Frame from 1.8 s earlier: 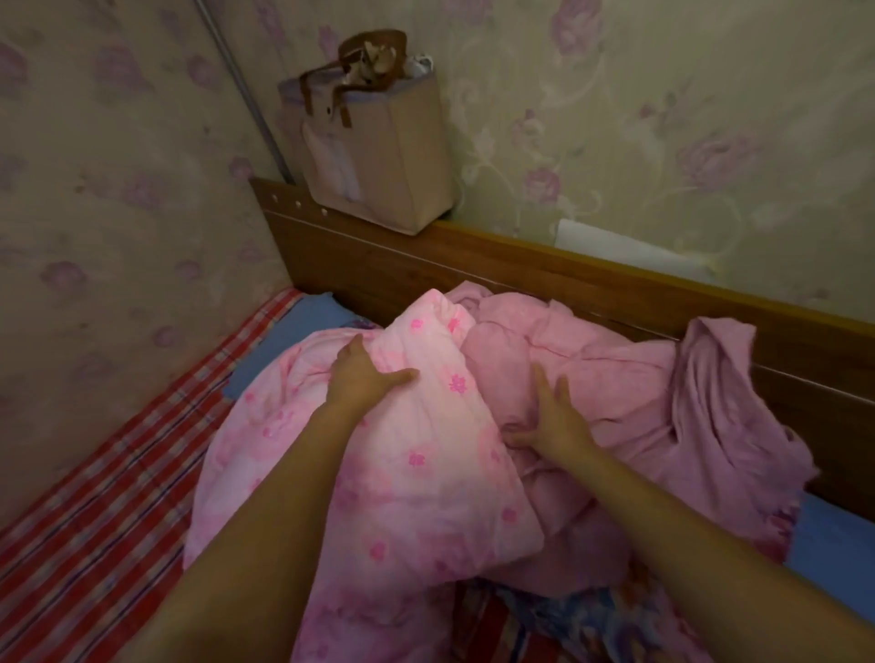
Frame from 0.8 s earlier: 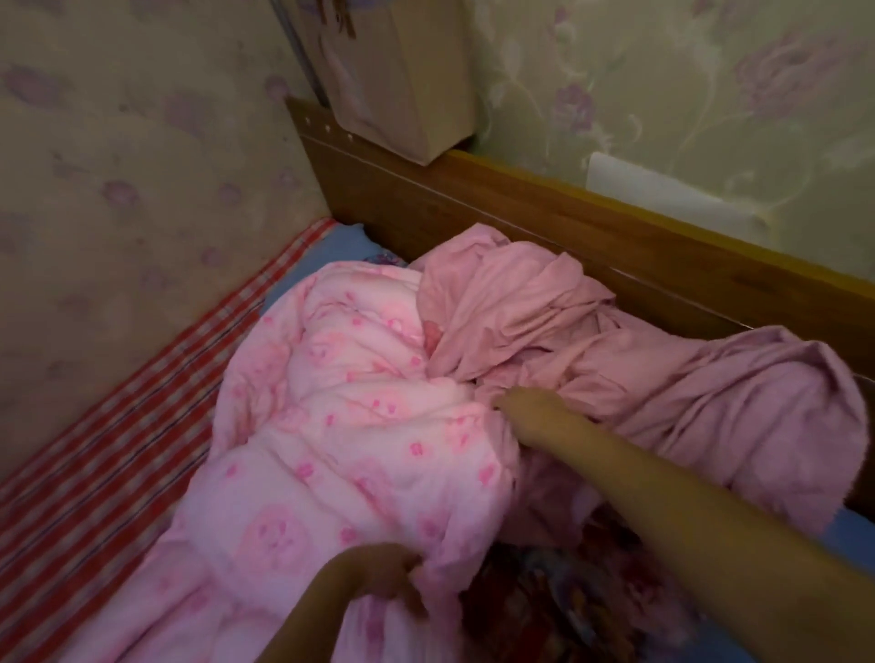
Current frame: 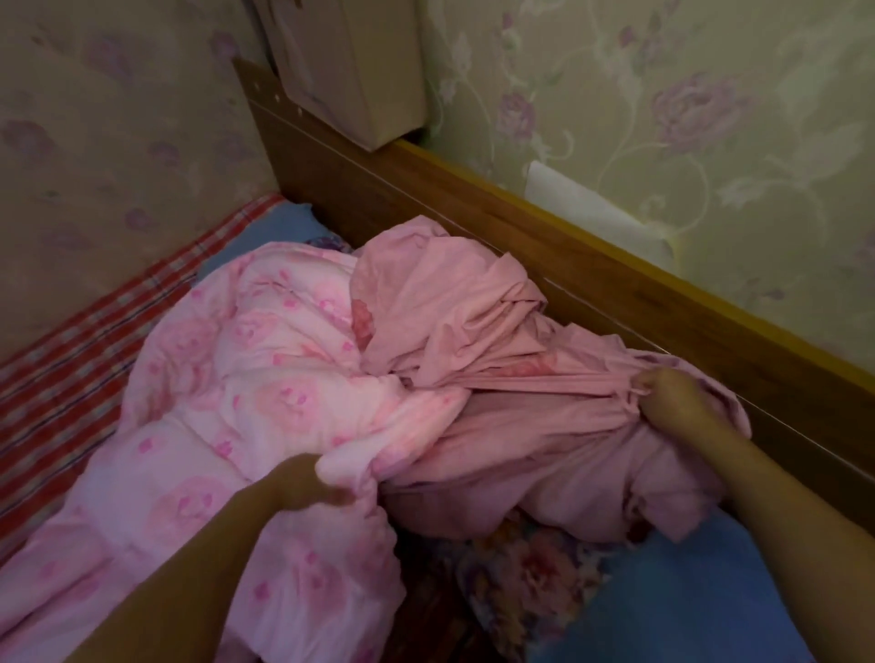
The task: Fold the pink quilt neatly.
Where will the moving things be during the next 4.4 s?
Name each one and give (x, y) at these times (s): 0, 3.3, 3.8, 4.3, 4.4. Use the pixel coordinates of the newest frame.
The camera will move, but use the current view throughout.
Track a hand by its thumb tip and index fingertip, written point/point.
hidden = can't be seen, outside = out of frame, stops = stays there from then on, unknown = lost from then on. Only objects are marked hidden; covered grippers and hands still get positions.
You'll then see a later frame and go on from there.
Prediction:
pink patterned quilt: (246, 444) (134, 457) (108, 512) (148, 503) (149, 498)
plain dusty-pink sheet: (540, 390) (318, 373) (339, 385) (392, 388) (385, 390)
left hand: (348, 512)/(341, 480) (59, 401)/(73, 403) outside outside (49, 377)/(3, 346)
right hand: (641, 392)/(634, 405) (35, 444)/(28, 455) (266, 445)/(268, 414) (360, 271)/(404, 259) (352, 300)/(391, 265)

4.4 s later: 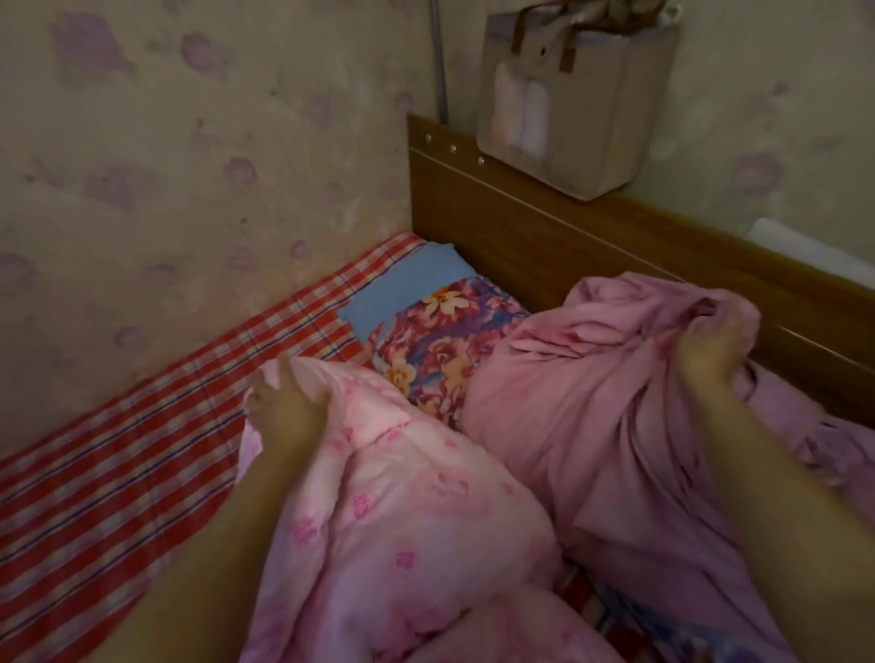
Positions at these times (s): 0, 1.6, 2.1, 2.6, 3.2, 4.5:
pink patterned quilt: (403, 526) (448, 454) (448, 454) (448, 454) (448, 454) (379, 624)
plain dusty-pink sheet: (643, 437) (871, 361) (826, 347) (790, 336) (638, 354) (627, 419)
left hand: (345, 392)/(304, 358) (770, 383)/(738, 386) unknown
right hand: (645, 342)/(684, 310) outside unknown

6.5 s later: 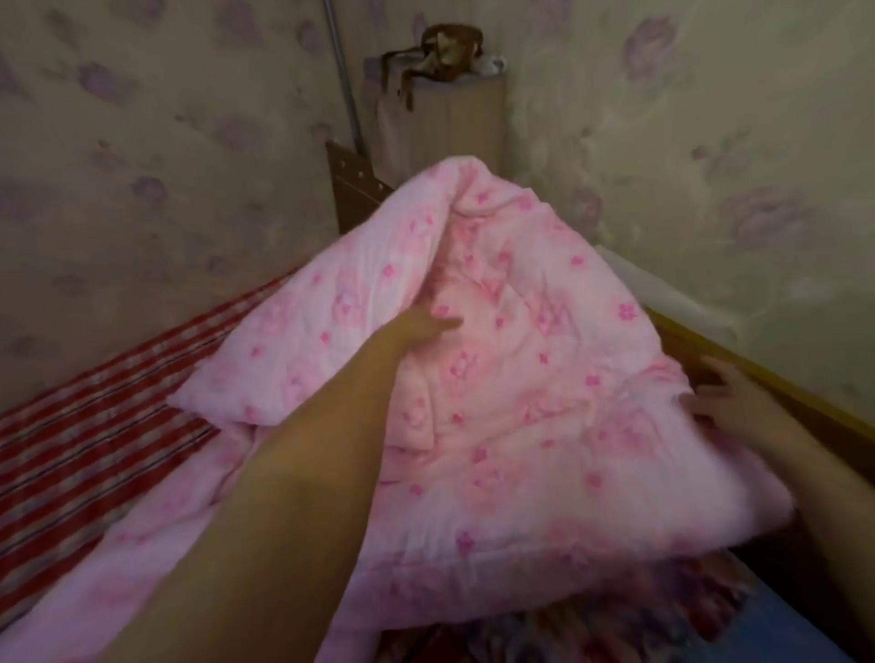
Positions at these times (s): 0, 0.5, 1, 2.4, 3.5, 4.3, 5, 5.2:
pink patterned quilt: (458, 417) (431, 470) (344, 519) outside outside outside outside outside
left hand: (464, 315)/(427, 291) (372, 597)/(323, 543) outside unknown
right hand: (673, 400)/(689, 370) (601, 561)/(595, 542) (469, 660)/(483, 641) outside outside outside outside outside

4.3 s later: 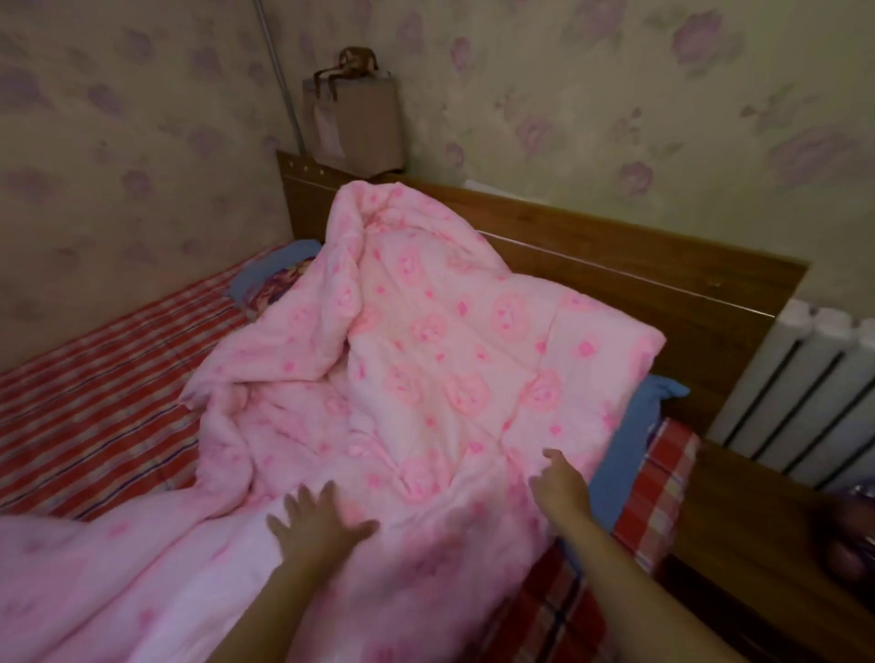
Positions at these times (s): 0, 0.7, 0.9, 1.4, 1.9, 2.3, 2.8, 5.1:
pink patterned quilt: (403, 431) (323, 516) (303, 549) (190, 631) outside outside outside outside
left hand: (366, 519)/(315, 485) outside outside outside outside outside unknown
right hand: (517, 483)/(527, 453) (335, 640)/(301, 582) (347, 621)/(334, 593) outside outside outside outside outside

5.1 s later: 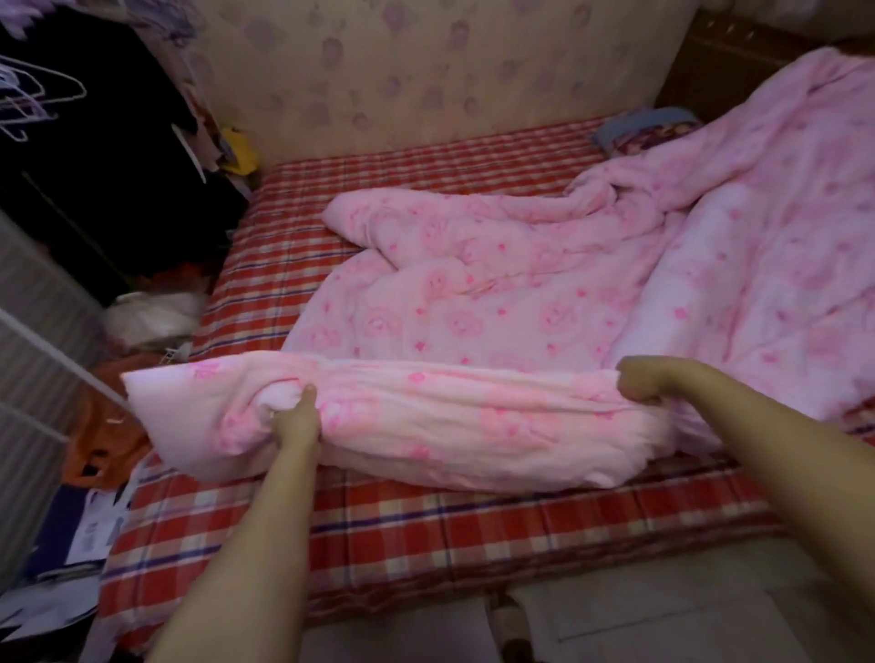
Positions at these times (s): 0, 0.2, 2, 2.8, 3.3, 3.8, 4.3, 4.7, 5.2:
pink patterned quilt: (547, 314) (541, 264) (398, 339) (393, 304) (384, 313) (343, 313) (420, 302) (501, 298) (510, 242)
left hand: (309, 382)/(285, 410) (337, 278)/(313, 301) (162, 494)/(138, 511) (261, 356)/(231, 344) (272, 334)/(259, 334) (151, 321)/(141, 324) (344, 350)/(342, 340) (486, 349)/(482, 319) (454, 222)/(430, 212)
right hand: (624, 390)/(624, 389) (594, 248)/(597, 245) (395, 458)/(392, 462) (400, 336)/(402, 335) (395, 352)/(409, 339) (299, 298)/(306, 285) (508, 348)/(518, 324) (624, 389)/(622, 373) (569, 164)/(569, 155)

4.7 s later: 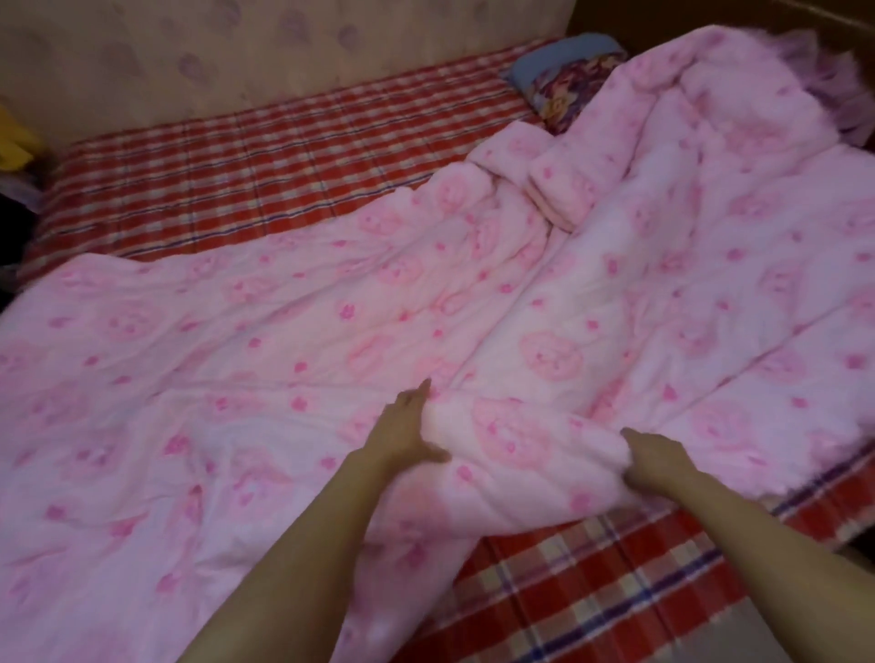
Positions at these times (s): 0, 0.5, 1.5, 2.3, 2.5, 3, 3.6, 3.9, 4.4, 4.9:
pink patterned quilt: (444, 362) (450, 292) (406, 361) (500, 409) (564, 369) (673, 255) (688, 152) (623, 203) (667, 216) outside
left hand: (440, 460)/(423, 400) (354, 270)/(310, 255) (492, 509)/(476, 495) (620, 618)/(599, 612) (672, 505)/(659, 518) (769, 290)/(727, 238) (643, 87)/(605, 98) (715, 202)/(674, 163) (715, 234)/(664, 202) outside
right hand: (634, 482)/(622, 446) (523, 156)/(519, 140) (540, 394)/(526, 379) (692, 577)/(687, 571) (737, 475)/(735, 475) outside/(863, 274) (776, 103)/(769, 90) (769, 167)/(770, 180) (773, 178)/(768, 181) outside

